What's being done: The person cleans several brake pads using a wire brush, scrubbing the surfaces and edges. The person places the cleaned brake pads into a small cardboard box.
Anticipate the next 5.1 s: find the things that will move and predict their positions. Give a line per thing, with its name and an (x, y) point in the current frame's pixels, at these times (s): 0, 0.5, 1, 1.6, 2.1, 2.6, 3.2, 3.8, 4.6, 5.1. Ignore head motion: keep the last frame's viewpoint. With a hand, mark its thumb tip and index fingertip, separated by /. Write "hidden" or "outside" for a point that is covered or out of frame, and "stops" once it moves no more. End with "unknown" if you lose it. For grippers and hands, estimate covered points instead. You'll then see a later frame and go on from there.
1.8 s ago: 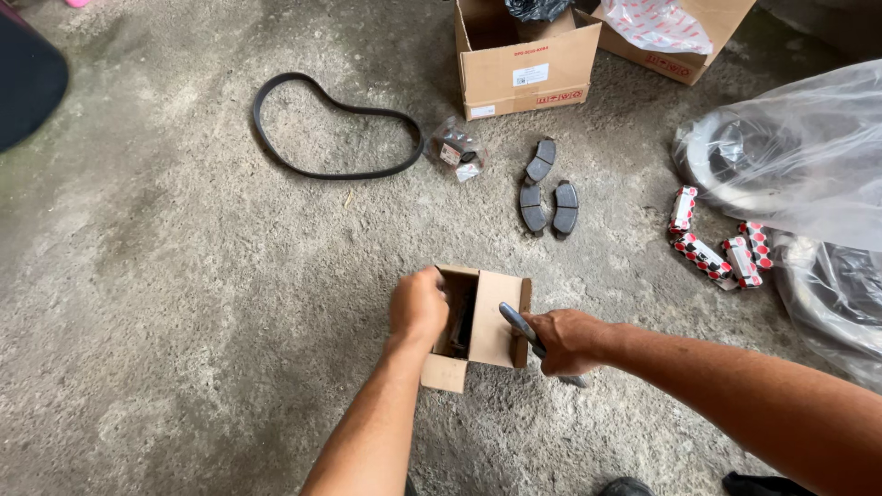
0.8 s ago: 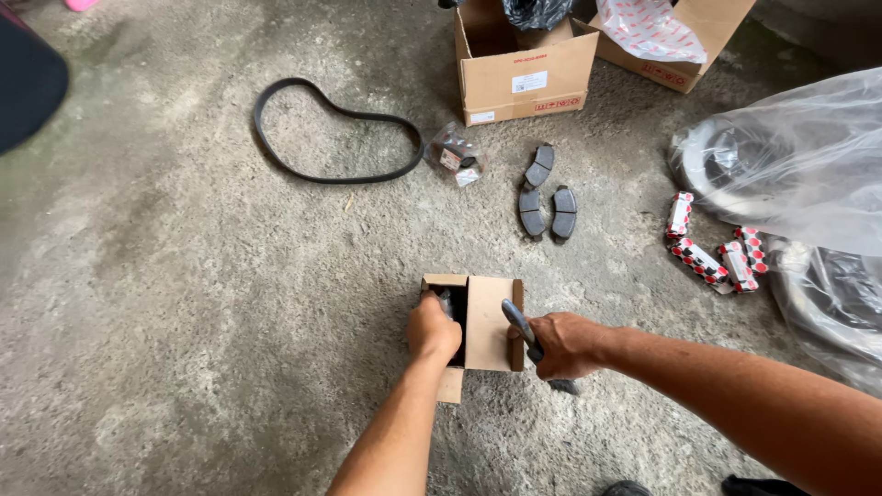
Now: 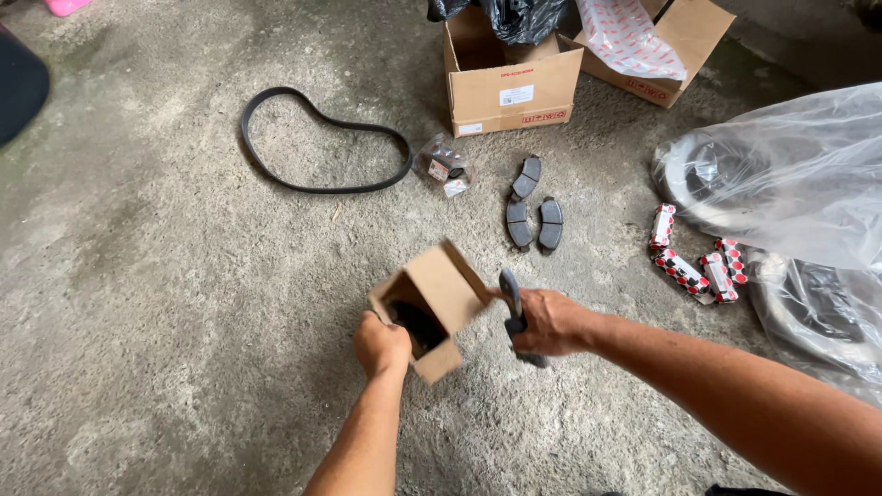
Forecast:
small cardboard box: (427, 309) (402, 291) (370, 297) stops
brush with blue band: (517, 317) (535, 246) (536, 224) (550, 256) (525, 315) (487, 275) (477, 265) (510, 269) (512, 298) (500, 309)
dark grey brake pad: (550, 225) (550, 225) (552, 204) (505, 252) (480, 312) (466, 329) (464, 331) (444, 328) (447, 325) (457, 327)
black brake pad: (418, 325) (414, 323) (397, 316) stops
left hand: (390, 326)/(381, 321) (412, 330)/(400, 331) (472, 305)/(482, 312) (483, 275)/(481, 271) (464, 304)/(460, 293) (430, 295)/(458, 296) (416, 286)/(466, 293) (425, 293)/(441, 303) (429, 298)/(450, 300) (434, 292)/(455, 297)
right hand: (518, 339)/(492, 291) (546, 249)/(546, 263) (536, 237)/(561, 221) (525, 264)/(517, 263) (500, 326)/(489, 329) (456, 288)/(450, 259) (459, 285)/(453, 278) (477, 286)/(468, 267) (486, 319)/(473, 298) (481, 328)/(466, 302)

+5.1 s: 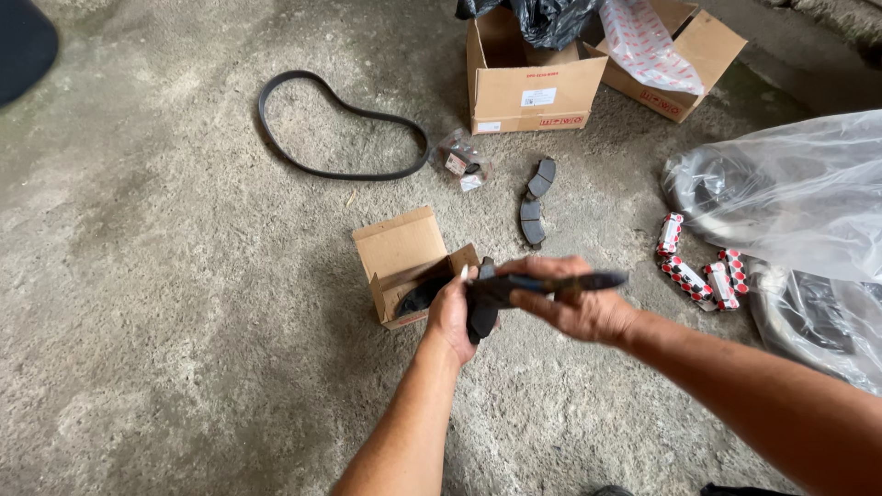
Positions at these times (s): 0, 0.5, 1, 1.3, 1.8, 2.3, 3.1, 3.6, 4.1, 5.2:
brush with blue band: (542, 284) (555, 267) (587, 255) (581, 266) (588, 238) (568, 285) (564, 247) (545, 305) (540, 321) (543, 374)
dark grey brake pad: (482, 309) (484, 302) (496, 312) (501, 328) (490, 316) (478, 315) (482, 297) (467, 284) (473, 286) (461, 256)
left hand: (467, 269)/(487, 277) (477, 271)/(496, 265) (507, 298)/(516, 293) (505, 298)/(518, 307) (487, 287)/(509, 285) (478, 281)/(489, 277) (472, 263)/(485, 264) (454, 255)/(471, 254) (459, 250)/(473, 255) (438, 229)/(462, 227)
right hand: (522, 300)/(507, 276) (532, 283)/(515, 260) (556, 276)/(540, 261) (548, 282)/(533, 267) (561, 259)/(545, 250) (547, 296)/(532, 282) (525, 265)/(522, 239) (521, 309)/(517, 280) (513, 318)/(510, 290) (511, 374)/(500, 348)

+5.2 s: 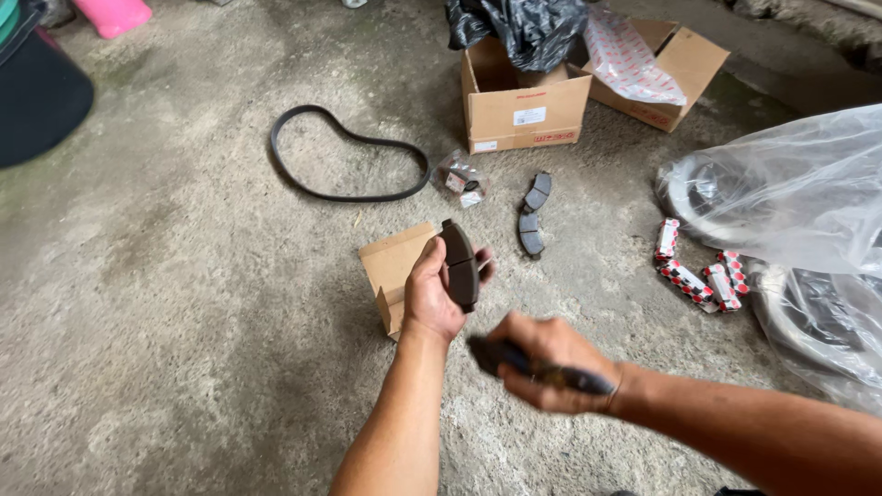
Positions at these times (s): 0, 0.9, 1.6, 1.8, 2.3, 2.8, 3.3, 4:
brush with blue band: (537, 368) (539, 337) (552, 372) (555, 311) (550, 278) (541, 301) (577, 257) (550, 274)
dark grey brake pad: (460, 265) (461, 273) (455, 280) (463, 277) (483, 283) (485, 293) (476, 285) (486, 295)
left hand: (437, 240)/(460, 238) (439, 251)/(462, 248) (421, 248)/(455, 252) (439, 233)/(461, 239) (468, 234)/(483, 237) (466, 242)/(486, 249) (456, 241)/(488, 246) (463, 244)/(498, 253)
right hand: (508, 370)/(496, 346) (512, 323)/(511, 300) (519, 355)/(506, 342) (529, 307)/(526, 282) (513, 275)/(520, 251) (506, 286)/(508, 266) (542, 261)/(527, 248) (505, 289)/(497, 263)

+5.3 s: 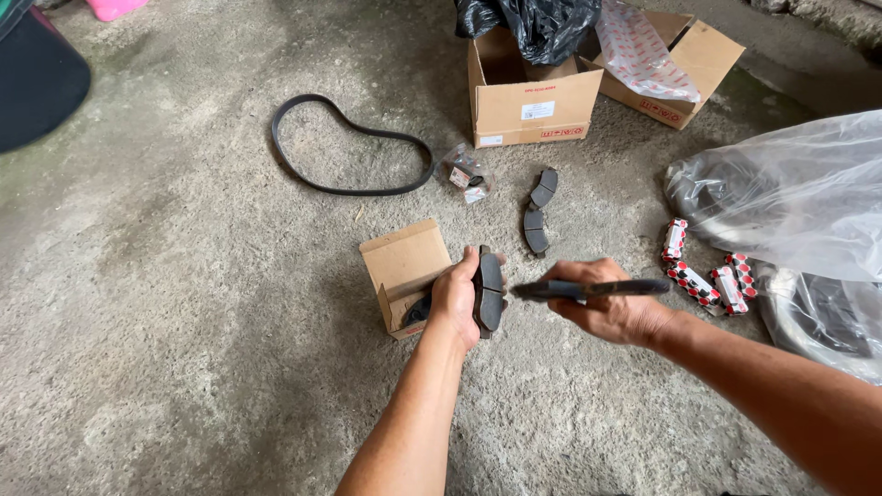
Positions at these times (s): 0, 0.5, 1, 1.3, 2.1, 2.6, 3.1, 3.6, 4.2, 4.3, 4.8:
brush with blue band: (586, 289) (582, 278) (548, 293) (587, 252) (567, 248) (571, 245) (559, 298) (570, 295) (569, 238) (553, 278) (564, 224)
dark grey brake pad: (488, 291) (490, 286) (473, 280) (481, 269) (508, 266) (511, 264) (506, 278) (500, 254) (500, 260) stops
left hand: (466, 247)/(503, 259) (470, 240)/(507, 250) (447, 238)/(484, 237) (433, 241)/(465, 238) (516, 275)/(525, 260) (518, 272)/(527, 258) (499, 282)/(503, 267) (492, 262)/(494, 243) (497, 258)/(502, 239) (498, 262)/(502, 243) (490, 267)/(500, 250)
right hand: (548, 302)/(541, 293) (539, 293)/(533, 282) (536, 304)/(532, 295) (552, 258)/(529, 261) (536, 270)/(530, 254) (538, 259)/(539, 248) (548, 324)/(548, 314) (545, 306)/(546, 297) (539, 266)/(543, 260) (527, 287)/(529, 282) (554, 245)/(560, 249)

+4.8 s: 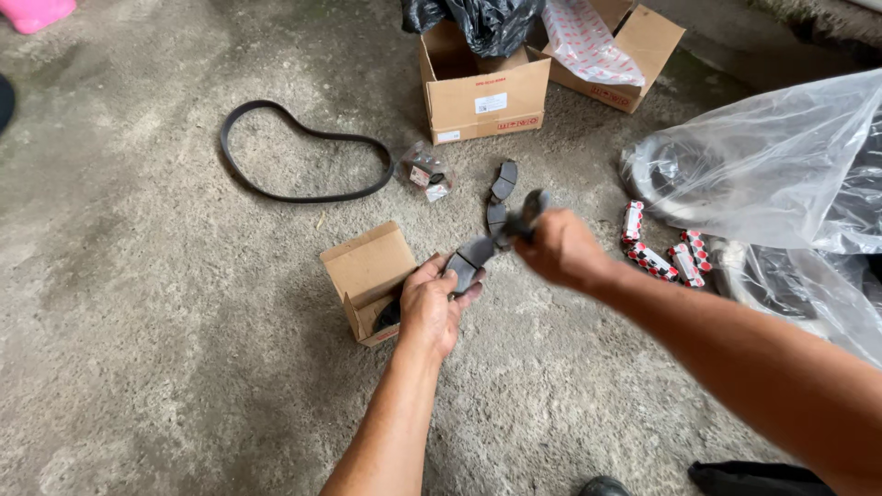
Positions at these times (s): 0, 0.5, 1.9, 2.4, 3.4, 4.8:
brush with blue band: (521, 220) (572, 194) (547, 251) (540, 261) (542, 270) (493, 191)
dark grey brake pad: (469, 262) (481, 264) (403, 297) (397, 297) (398, 296) (378, 326)
dark grey brake pad: (503, 182) (503, 182) (503, 182) (503, 182) (503, 182) (529, 158)
left hand: (453, 270)/(461, 252) (478, 276)/(484, 278) (396, 295)/(392, 300) (390, 301)/(392, 298) (395, 315)/(387, 309) (510, 277)/(495, 257)
right hand: (514, 242)/(520, 246) (536, 206)/(522, 211) (527, 277)/(517, 266) (523, 285)/(516, 278) (530, 292)/(528, 283) (517, 182)/(508, 179)

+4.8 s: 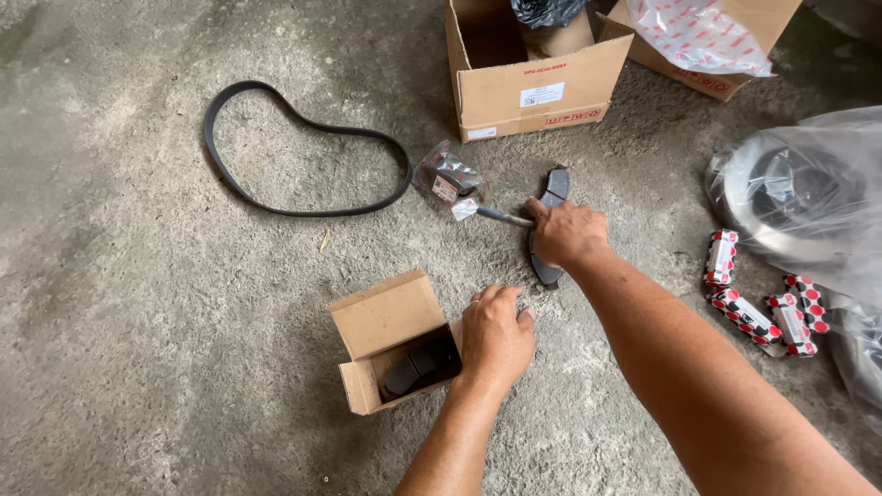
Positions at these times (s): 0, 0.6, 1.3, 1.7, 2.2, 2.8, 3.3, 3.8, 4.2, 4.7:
brush with blue band: (515, 220) (583, 216) (579, 272) (538, 255) (513, 295) (513, 315) (525, 303) (508, 328) (498, 311) (548, 249)
dark grey brake pad: (554, 187) (575, 226) (479, 305) (472, 309) (470, 310) (470, 309) (469, 304) (462, 311) (465, 317) (477, 318)
left hand: (530, 315)/(515, 292) (574, 309)/(576, 294) (455, 284)/(481, 275) (446, 284)/(474, 276) (438, 282)/(472, 284) (461, 284)/(479, 275) (457, 285)/(473, 273) (439, 284)/(466, 281) (426, 278)/(481, 283) (436, 282)/(483, 284)
right hand: (542, 214)/(531, 208) (588, 240)/(578, 221) (578, 308)/(556, 289) (510, 267)/(523, 246) (483, 312)/(470, 297) (514, 341)/(490, 330) (505, 336)/(477, 324) (489, 338)/(473, 315) (481, 323)/(463, 317) (521, 266)/(514, 241)

